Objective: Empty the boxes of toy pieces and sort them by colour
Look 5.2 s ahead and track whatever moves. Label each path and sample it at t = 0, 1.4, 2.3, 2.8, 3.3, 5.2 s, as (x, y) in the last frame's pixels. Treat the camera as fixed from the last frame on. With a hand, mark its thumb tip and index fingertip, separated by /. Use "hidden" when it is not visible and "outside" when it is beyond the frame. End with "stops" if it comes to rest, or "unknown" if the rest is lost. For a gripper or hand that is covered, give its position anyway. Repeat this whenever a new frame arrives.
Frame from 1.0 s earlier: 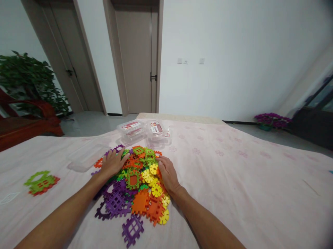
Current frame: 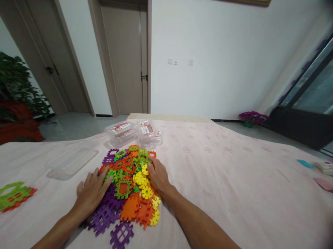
pile of colourful toy pieces: (126, 189) (132, 180) (129, 184) (126, 185) stops
left hand: (110, 177)/(110, 167) (132, 184)/(138, 175) unknown
right hand: (150, 163)/(147, 158) (154, 161)/(149, 158) (152, 161)/(149, 157) (158, 157)/(152, 157) (153, 161)/(150, 159) (149, 163)/(144, 162)

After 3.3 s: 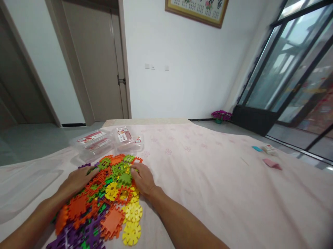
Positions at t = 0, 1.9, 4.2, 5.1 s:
pile of colourful toy pieces: (101, 199) (92, 206) (92, 206) (104, 204)
black eyeglasses: hidden (106, 213) outside hidden
left hand: (98, 169)/(96, 169) (99, 214)/(116, 190) (14, 233)/(22, 211) (106, 193)/(119, 177)
right hand: (132, 170)/(128, 169) (122, 175)/(117, 175) (145, 166)/(141, 165) (136, 162)/(125, 164)

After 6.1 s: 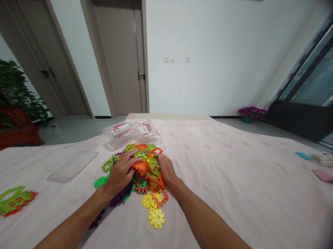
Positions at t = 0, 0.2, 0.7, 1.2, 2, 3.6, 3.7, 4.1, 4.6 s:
pile of colourful toy pieces: (136, 178) (136, 177) (138, 180) (137, 184) (138, 189) (139, 180) (139, 180) (141, 179) (137, 180)
left hand: (131, 166)/(142, 160) (130, 153)/(135, 147) (143, 152)/(146, 152) (127, 158)/(130, 156) (149, 158)/(152, 155) (149, 237)/(156, 190) outside/(162, 204) (135, 176)/(139, 169) (129, 170)/(129, 162)
right hand: (160, 155)/(153, 157) (159, 155)/(155, 153) (159, 155)/(154, 155) (150, 159)/(147, 160) (160, 156)/(160, 153) unknown

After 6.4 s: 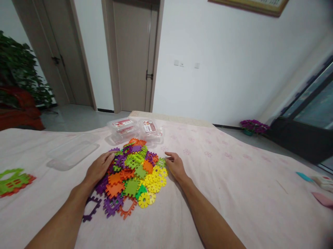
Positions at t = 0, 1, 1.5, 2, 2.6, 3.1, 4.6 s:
pile of colourful toy pieces: (130, 176) (129, 178) (128, 181) stops
small green square frame piece: (162, 163) (186, 155) (188, 156) (191, 156) (191, 156) hidden hidden
lime green ring piece: hidden hidden hidden (139, 163) (167, 150) (191, 156) (193, 156)
left hand: (114, 154)/(116, 153) (117, 152)/(122, 147) (114, 148)/(119, 145) (122, 152)/(127, 147) (115, 149)/(121, 147) (119, 151)/(122, 149) (121, 152)/(122, 150)
right hand: (167, 160)/(165, 154) (189, 154)/(190, 152) (186, 152)/(187, 150) (142, 173)/(142, 161) (171, 148)/(169, 150) (195, 153)/(196, 152) (156, 177)/(155, 156)

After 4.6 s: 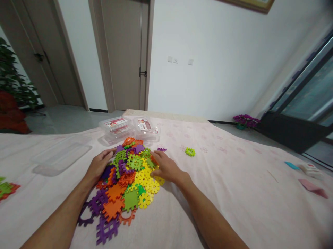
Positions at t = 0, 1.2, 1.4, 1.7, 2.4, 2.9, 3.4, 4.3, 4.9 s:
small solid green square piece: hidden hidden (147, 150) (149, 150) (179, 144) (189, 150) stops
left hand: (115, 152)/(116, 150) (105, 148)/(114, 145) (118, 155)/(119, 150) (117, 157)/(120, 154) (113, 155)/(115, 151) (116, 156)/(117, 154) (119, 157)/(121, 154) stops
right hand: (152, 176)/(150, 154) (138, 152)/(134, 146) (151, 149)/(153, 143) (152, 153)/(152, 145) (182, 144)/(182, 140) (194, 150)/(196, 146) (170, 151)/(166, 148) (151, 161)/(148, 153) (156, 153)/(154, 151)

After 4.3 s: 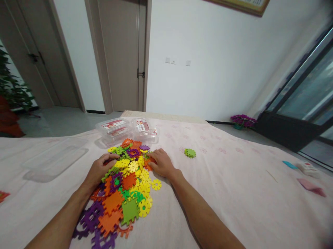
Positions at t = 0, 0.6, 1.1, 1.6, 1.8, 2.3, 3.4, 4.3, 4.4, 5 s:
small green lattice piece: hidden (151, 159) (152, 161) (190, 148) (190, 152) (189, 151) (192, 150) hidden hidden hidden
small green lattice piece: hidden hidden hidden (150, 163) (150, 163) (150, 163) (151, 158) (192, 149) stops
left hand: (117, 161)/(118, 158) (117, 160)/(118, 158) (117, 160)/(118, 158) (117, 161)/(117, 158) (117, 161)/(118, 158) (117, 160)/(117, 159) (117, 160)/(117, 158) (116, 160)/(116, 158) (117, 160)/(117, 158) (115, 157)/(116, 150)
right hand: (149, 163)/(147, 156) (155, 155)/(153, 153) (158, 155)/(157, 153) (193, 150)/(191, 147) (194, 155)/(192, 151) (190, 155)/(190, 152) (155, 158)/(153, 159) (197, 151)/(196, 146) (190, 149)/(187, 145) (135, 171)/(131, 160)

